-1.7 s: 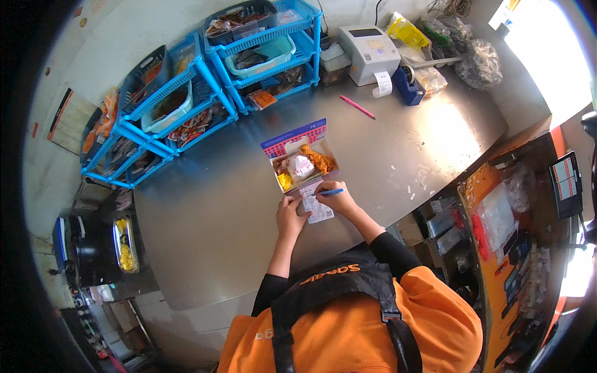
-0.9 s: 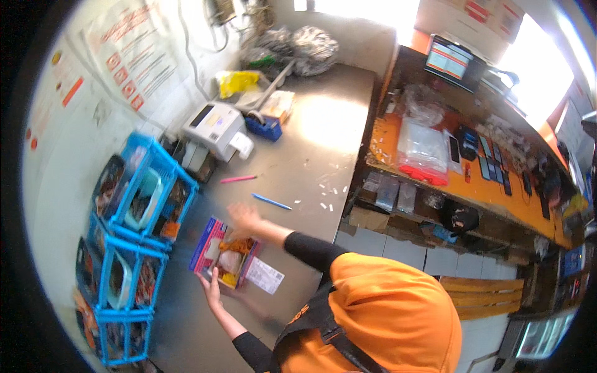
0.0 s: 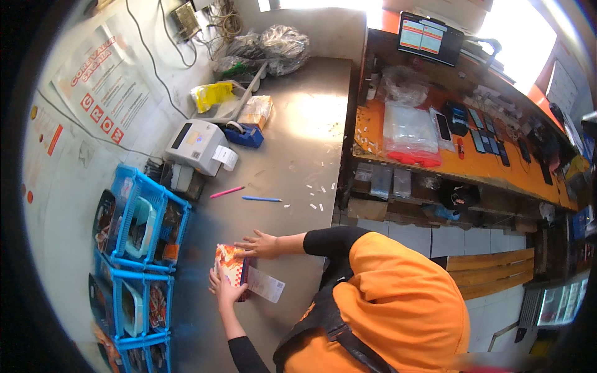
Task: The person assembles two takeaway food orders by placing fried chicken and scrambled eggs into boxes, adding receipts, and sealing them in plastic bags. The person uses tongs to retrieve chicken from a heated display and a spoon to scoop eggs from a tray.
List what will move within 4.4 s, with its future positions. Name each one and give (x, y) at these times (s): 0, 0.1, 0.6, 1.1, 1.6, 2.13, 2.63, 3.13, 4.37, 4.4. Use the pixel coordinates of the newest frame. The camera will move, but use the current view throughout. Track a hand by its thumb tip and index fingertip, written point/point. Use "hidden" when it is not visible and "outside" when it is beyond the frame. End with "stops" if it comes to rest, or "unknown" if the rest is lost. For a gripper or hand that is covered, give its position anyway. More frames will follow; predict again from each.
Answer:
orange patterned takeaway box: (231, 269) (231, 265) (239, 252) (250, 226) (245, 228) (245, 228) (244, 225) (248, 229) (260, 235) (263, 235)
strip of printed labels: (225, 158) (225, 158) (225, 158) (225, 158) (225, 158) (238, 163) stops
small white sticker: hidden hidden hidden hidden hidden (258, 171) (262, 133) (256, 223) hidden hidden
left hand: (243, 287)/(217, 264) (243, 282)/(214, 260) (249, 271)/(219, 253) (262, 248)/(230, 232) (235, 171)/(217, 181) (267, 174)/(266, 172) (266, 222)/(237, 213) (243, 223)/(237, 228) (274, 240)/(253, 243) (278, 239)/(258, 242)
right hand: (261, 255)/(237, 256) (267, 246)/(243, 240) (416, 77)/(418, 60) (405, 69)/(412, 49) (328, 141)/(318, 125) (265, 162)/(258, 160) (267, 130)/(263, 127) (273, 212)/(261, 215) (410, 139)/(409, 136) (410, 139)/(410, 137)

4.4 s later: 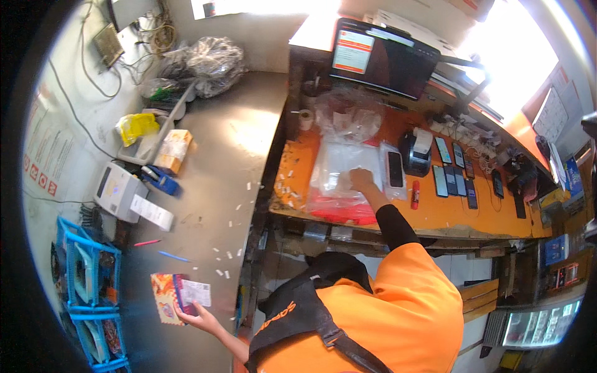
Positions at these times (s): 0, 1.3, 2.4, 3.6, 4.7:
orange patterned takeaway box: (173, 298) hidden (172, 298) (172, 298) (220, 283)
clear plastic bag: (344, 169) (312, 245) (320, 211) (214, 286) (220, 280)
left hand: (190, 300)/(172, 302) (304, 231)/(302, 229) (290, 217)/(279, 207) (226, 304)/(199, 306) (209, 304)/(210, 300)
right hand: (353, 180)/(352, 177) (462, 208)/(468, 202) (347, 194)/(337, 194) (194, 275)/(179, 278) (235, 284)/(199, 293)

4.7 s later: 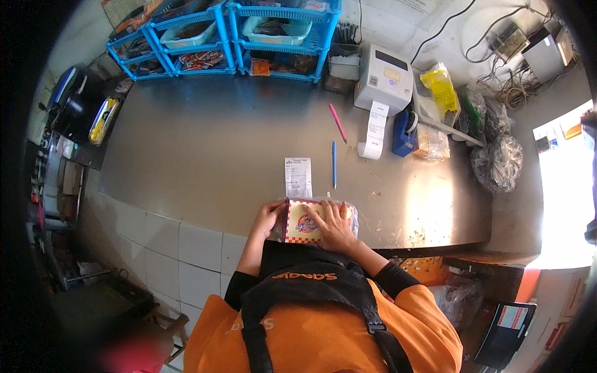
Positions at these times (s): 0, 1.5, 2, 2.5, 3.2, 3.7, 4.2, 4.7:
orange patterned takeaway box: (316, 222) (314, 220) (314, 218) (319, 220) (316, 222) (310, 228) (310, 235) (319, 223)
white paper receipt: (298, 178) (298, 178) (298, 178) (298, 178) (298, 178) (295, 145) (311, 228) (322, 223)
left hand: (285, 205)/(289, 203) (275, 227)/(278, 234) (273, 223)/(264, 203) (301, 234)/(286, 203) (288, 257)/(287, 240) (285, 268)/(285, 251) (290, 260)/(293, 245) (285, 260)/(285, 241)
right hand: (319, 239)/(306, 205) (438, 125)/(436, 125) (461, 95)/(461, 96) (278, 242)/(276, 238) (365, 182)/(356, 178) (312, 159)/(312, 144) (314, 229)/(322, 222) (374, 237)/(372, 224)

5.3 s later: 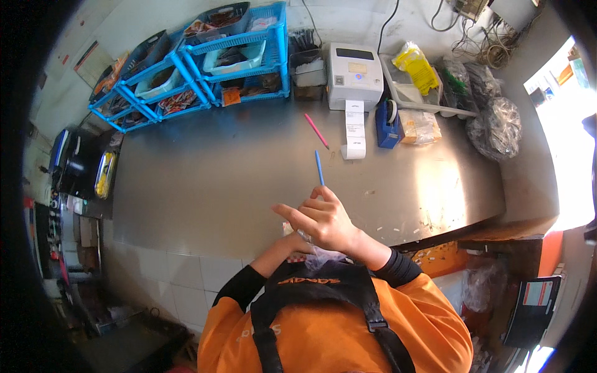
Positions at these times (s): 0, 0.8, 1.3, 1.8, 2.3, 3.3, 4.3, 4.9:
orange patterned takeaway box: (300, 235) (316, 234) (323, 228) (323, 228) (323, 228) (323, 228) (327, 227) (417, 155)
white paper receipt: hidden hidden hidden hidden hidden (323, 222) (324, 216) (415, 153)
clear plastic bag: (315, 249) (322, 225) (325, 226) (324, 224) (328, 220) (330, 218) (328, 224) (418, 155)
white printed order label: hidden (355, 148) (355, 148) (355, 148) (355, 148) (357, 147) (350, 212) (434, 144)
left hand: (324, 256)/(331, 235) (329, 237)/(327, 234) (333, 223)/(328, 208) (332, 229)/(335, 201) (326, 226)/(328, 220) (352, 161)/(348, 154) (290, 196)/(290, 185) (261, 205)/(261, 195)
right hand: (296, 229)/(279, 207) (333, 193)/(334, 198) (334, 215)/(336, 212) (336, 222)/(336, 214) (334, 237)/(330, 228) (365, 173)/(361, 165) (338, 236)/(325, 227) (427, 162)/(425, 145)

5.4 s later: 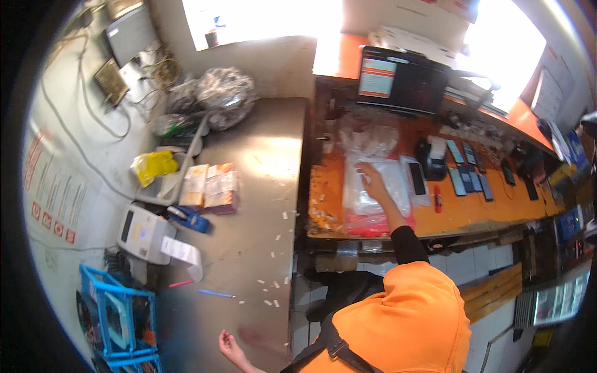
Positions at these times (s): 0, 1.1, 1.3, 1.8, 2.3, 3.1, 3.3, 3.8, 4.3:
white order receipt with QR code: (437, 147) (336, 298) outside hidden hidden hidden hidden hidden hidden
left hand: (232, 337)/(224, 330) (333, 357)/(324, 355) outside unknown
right hand: (363, 178)/(356, 167) (343, 302)/(318, 291) outside unknown

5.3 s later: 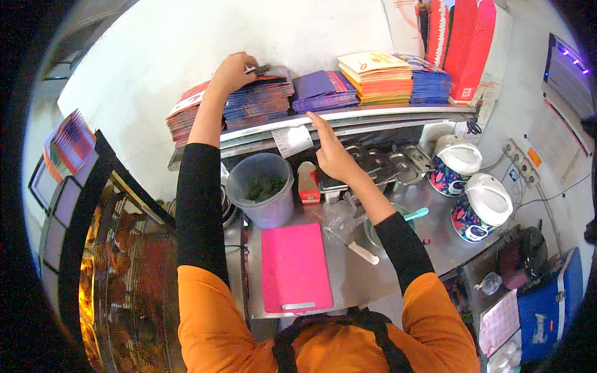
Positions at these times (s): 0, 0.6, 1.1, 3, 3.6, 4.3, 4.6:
dark blue takeaway box: (257, 73) (423, 245) (413, 370) (390, 363) outside outside outside
left hand: (253, 76)/(254, 67) (366, 272)/(370, 268) (404, 365)/(403, 360) outside/(364, 367) outside outside outside
right hand: (324, 148)/(311, 113) (394, 260)/(391, 231) (420, 369)/(418, 365) outside (281, 312)/(269, 309) (249, 184)/(253, 185) (235, 238)/(235, 240)

